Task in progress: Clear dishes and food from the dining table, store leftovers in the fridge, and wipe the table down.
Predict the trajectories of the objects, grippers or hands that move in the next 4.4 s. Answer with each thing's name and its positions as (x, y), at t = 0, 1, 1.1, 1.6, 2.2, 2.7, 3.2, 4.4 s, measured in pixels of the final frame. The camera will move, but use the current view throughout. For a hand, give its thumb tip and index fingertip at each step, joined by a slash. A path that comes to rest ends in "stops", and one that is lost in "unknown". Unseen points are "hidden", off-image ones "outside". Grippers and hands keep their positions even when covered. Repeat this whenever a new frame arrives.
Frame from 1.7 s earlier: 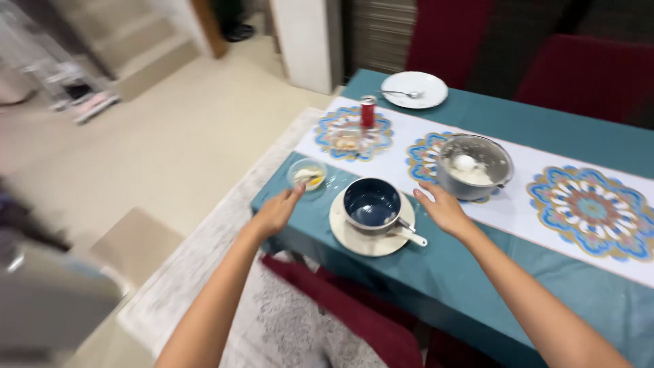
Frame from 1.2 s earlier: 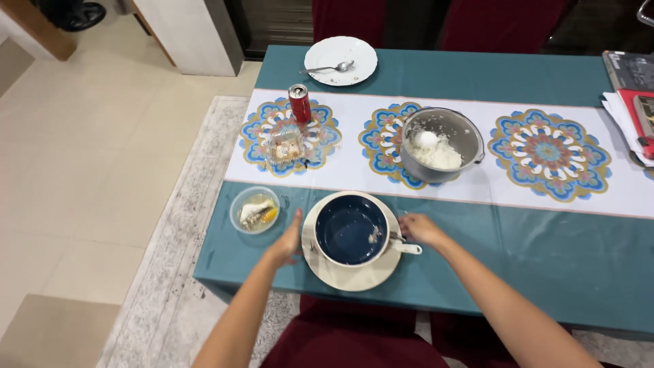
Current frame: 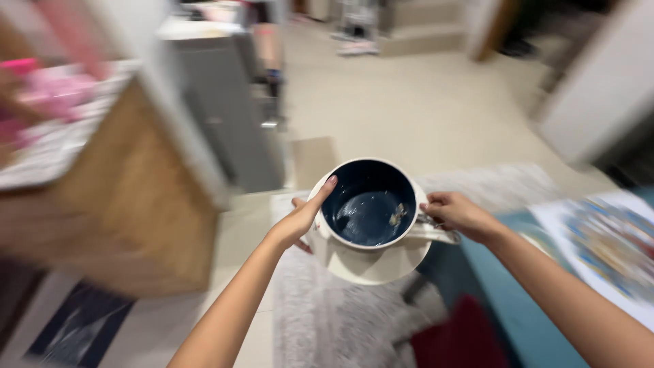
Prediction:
blue saucepan with white handle: (368, 203) outside outside hidden hidden hidden hidden hidden
cream round plate: (368, 237) outside outside hidden hidden hidden hidden hidden
left hand: (331, 181)/(315, 194) outside unknown
right hand: (420, 204)/(416, 211) outside outside outside unknown

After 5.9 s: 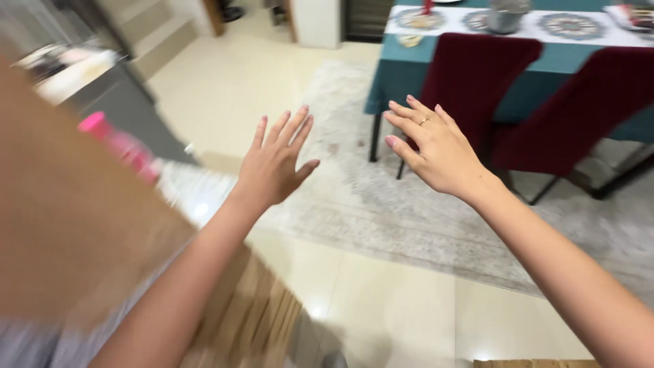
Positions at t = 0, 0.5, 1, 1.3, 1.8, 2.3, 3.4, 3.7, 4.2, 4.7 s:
white scalloped plate: hidden (445, 7) (445, 7) (445, 7) (445, 7) (445, 7) (454, 31) (444, 32) (439, 36) (436, 41)
metal spoon: hidden hidden (443, 11) (443, 11) (443, 11) (443, 11) (446, 41) (434, 37) (429, 40) (427, 43)
red soda can: (427, 6) (427, 6) (427, 6) (427, 6) (427, 6) (427, 6) (477, 8) stops
clear square plastic tray: hidden (426, 37) (426, 37) (426, 37) (426, 37) (426, 37) (426, 37) (426, 37) (434, 43) (451, 35)
left hand: (317, 164)/(308, 118) (377, 82)/(372, 59) (368, 30)/(359, 25) (368, 11)/(363, 10) outside (432, 5)/(427, 12) (439, 22)/(439, 24) (443, 14)/(444, 19) (445, 16)/(446, 23) (448, 22)/(450, 29)
right hand: (389, 143)/(388, 117) (447, 83)/(452, 69) (428, 27)/(433, 17) (424, 11)/(431, 3) outside (433, 15)/(450, 7) (474, 32)/(500, 25) (456, 49)/(461, 60) (443, 57)/(443, 60) (459, 45)/(459, 50)

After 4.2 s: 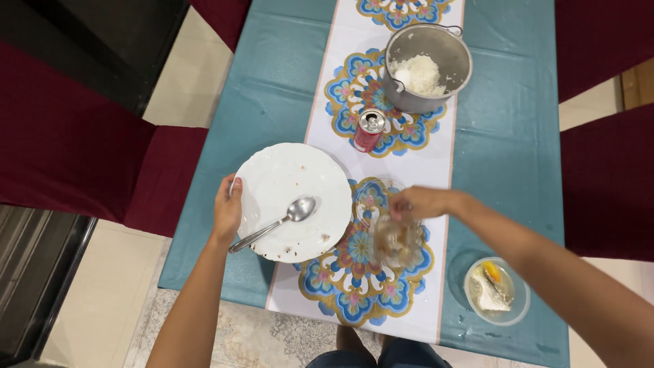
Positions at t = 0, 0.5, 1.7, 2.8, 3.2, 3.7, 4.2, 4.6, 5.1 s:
white scalloped plate: (292, 202) (312, 214) (314, 224) (323, 221) stops
metal spoon: (278, 223) (294, 230) (297, 242) stops
clear square plastic tray: (396, 240) (353, 192) (337, 214) (343, 209) stops
clear round plastic lid: hidden (399, 227) (405, 208) (330, 184) (312, 204) (294, 199) (343, 205) (489, 221) (526, 266)
left hand: (238, 179)/(244, 176) (266, 177)/(272, 175) (280, 180)/(280, 179) (304, 185)/(307, 182) (300, 223)/(301, 215) (262, 176)/(259, 158) (315, 182)/(316, 177) (452, 215)/(429, 190) (484, 293)/(481, 226)
right hand: (399, 220)/(397, 218) (374, 179)/(372, 179) (422, 189)/(423, 189) (361, 166)/(357, 158) (323, 217)/(314, 198) (325, 196)/(316, 189) (372, 210)/(364, 202) (497, 243)/(488, 232) (521, 297)/(516, 286)

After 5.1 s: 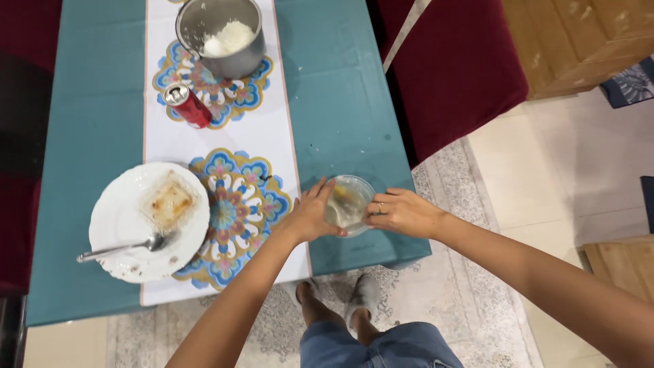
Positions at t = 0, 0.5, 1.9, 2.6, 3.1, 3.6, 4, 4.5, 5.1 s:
round plastic tub of leftovers: (347, 206) (347, 206) (347, 206) (347, 206) (347, 206) (347, 206) (311, 199) (214, 197) (94, 175)
clear round plastic lid: (348, 203) (348, 198) (323, 208) (323, 208) (323, 208) (323, 208) (309, 198) (204, 198) (79, 175)
left hand: (345, 239)/(332, 179) (338, 234)/(326, 175) (294, 181)/(295, 180) (269, 208)/(271, 208) (271, 182)/(273, 183) (275, 175)/(277, 176) (261, 171)/(269, 168) (199, 195)/(178, 184) (94, 197)/(99, 186)
right hand: (373, 230)/(369, 222) (362, 235)/(351, 171) (346, 250)/(317, 196) (335, 251)/(305, 206) (299, 209)/(304, 165) (326, 170)/(335, 172) (313, 161)/(321, 166) (228, 154)/(246, 169) (134, 135)/(160, 153)

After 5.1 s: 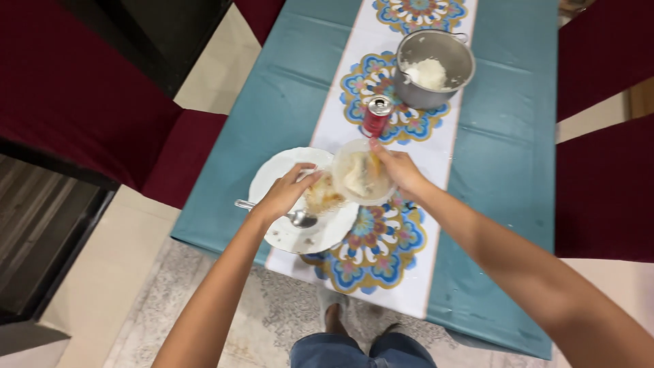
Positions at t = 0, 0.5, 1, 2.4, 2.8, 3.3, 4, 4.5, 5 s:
white scalloped plate: (304, 200) (304, 200) (326, 205) outside outside outside outside outside outside
metal spoon: (286, 215) (286, 215) (305, 217) outside outside outside outside outside outside
clear square plastic tray: (323, 194) (323, 194) (349, 197) outside outside outside outside outside outside
round plastic tub of leftovers: (365, 174) (376, 153) (429, 168) outside outside outside outside outside outside
clear round plastic lid: (365, 172) (376, 152) (429, 167) outside outside outside outside outside outside
left hand: (315, 179)/(308, 166) (281, 190)/(286, 172) (288, 170)/(285, 174) outside outside outside outside outside outside
right hand: (374, 142)/(368, 160) (391, 131)/(384, 148) (443, 145)/(428, 162) outside outside outside outside outside outside

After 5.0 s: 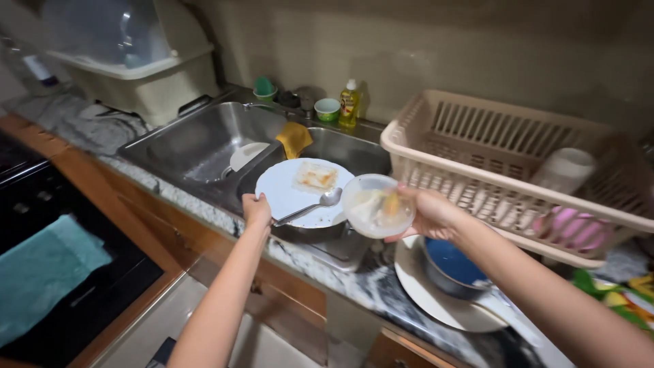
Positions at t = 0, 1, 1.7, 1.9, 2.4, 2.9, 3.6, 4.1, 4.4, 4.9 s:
white scalloped plate: (305, 192) (339, 133) (342, 126) (342, 128) (324, 121) (324, 121) hidden hidden hidden hidden
metal spoon: (311, 208) (340, 133) (348, 129) (348, 130) (335, 125) (335, 125) hidden hidden hidden hidden
clear square plastic tray: (316, 177) (350, 124) (363, 120) (364, 121) (359, 107) hidden hidden hidden hidden hidden
round plastic tub of leftovers: (378, 208) (350, 118) (354, 116) (354, 115) (379, 131) (526, 287) outside outside outside outside
clear round plastic lid: (378, 204) (351, 116) (354, 115) (355, 114) (381, 129) (535, 284) outside outside outside outside
left hand: (263, 194)/(260, 199) (319, 134)/(317, 134) (324, 123)/(323, 124) (329, 126)/(327, 127) (328, 104)/(324, 116) (495, 189)/(475, 221) outside outside outside outside
right hand: (401, 184)/(381, 196) (368, 107)/(359, 114) (373, 104)/(363, 111) (373, 102)/(364, 111) (402, 112)/(391, 124) (603, 297)/(553, 289) unknown

